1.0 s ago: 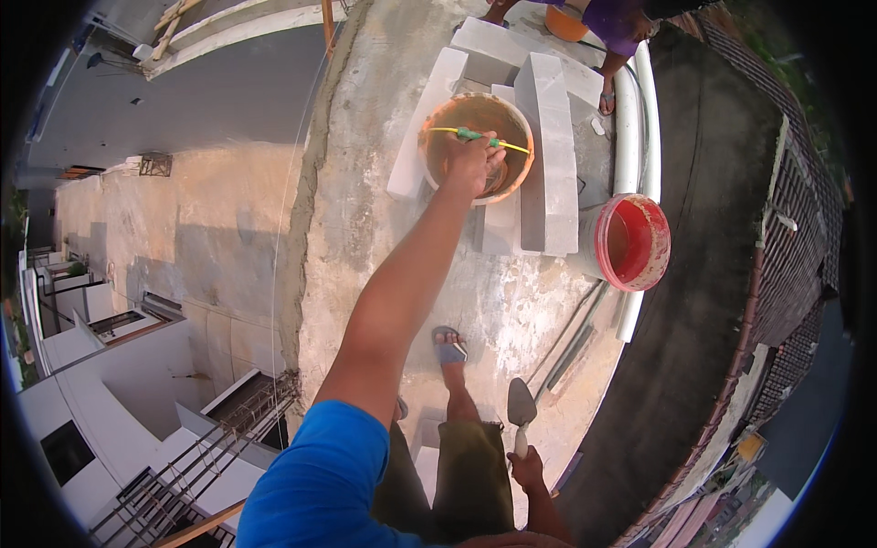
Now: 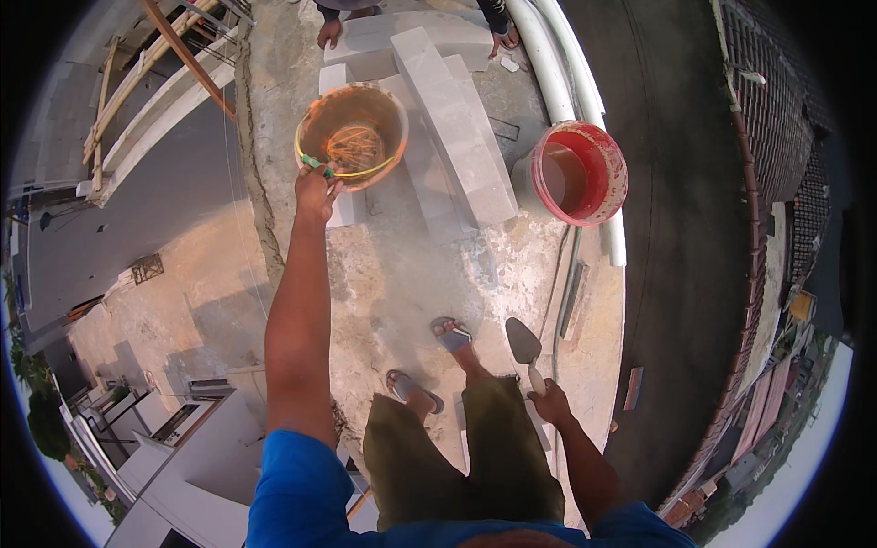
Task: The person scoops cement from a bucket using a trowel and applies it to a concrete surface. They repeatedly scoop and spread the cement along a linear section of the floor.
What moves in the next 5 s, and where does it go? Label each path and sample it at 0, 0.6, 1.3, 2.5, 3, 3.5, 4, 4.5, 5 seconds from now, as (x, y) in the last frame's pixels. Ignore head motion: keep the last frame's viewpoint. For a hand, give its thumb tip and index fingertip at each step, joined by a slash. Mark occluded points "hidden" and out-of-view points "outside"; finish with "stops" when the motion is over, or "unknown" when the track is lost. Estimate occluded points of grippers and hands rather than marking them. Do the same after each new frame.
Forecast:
orange bucket with yellow handle: (351, 136) (329, 188) (313, 351) (250, 289) (126, 236) (116, 145) outside hidden hidden
metal trowel with pale handle: (529, 356) (533, 183) (564, 155) (490, 220) (490, 220) hidden hidden hidden hidden
left hand: (320, 165)/(320, 160) (282, 213)/(288, 211) (273, 374)/(271, 377) (232, 317)/(236, 318) (99, 260)/(107, 257) (105, 133)/(112, 136) outside unknown
right hand: (528, 393)/(542, 386) (560, 269)/(569, 263) (553, 182)/(556, 188) (468, 334)/(470, 333) (478, 259)/(486, 254) (407, 154)/(413, 156) (286, 5)/(301, 18) unknown

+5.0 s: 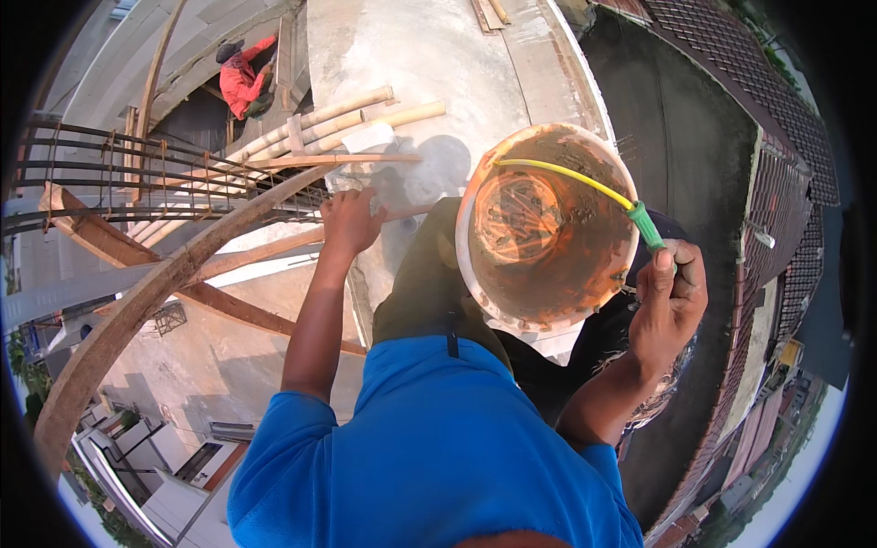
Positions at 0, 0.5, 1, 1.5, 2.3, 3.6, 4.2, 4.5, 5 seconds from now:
orange bucket with yellow handle: (545, 226) (587, 97) (487, 20) outside (324, 4) (269, 114) (315, 121) (325, 115) (324, 115)
left hand: (386, 207)/(371, 191) (388, 234)/(381, 231) (399, 269)/(392, 264) (410, 252)/(398, 254) (374, 87)/(379, 93) (274, 145)/(267, 157) (266, 151)/(260, 165) stops
right hand: (660, 249)/(652, 251) (685, 105)/(680, 121) outside/(533, 7) outside outside (271, 108)/(276, 108) (317, 116)/(316, 117) (330, 109)/(331, 108) (329, 109)/(330, 107)

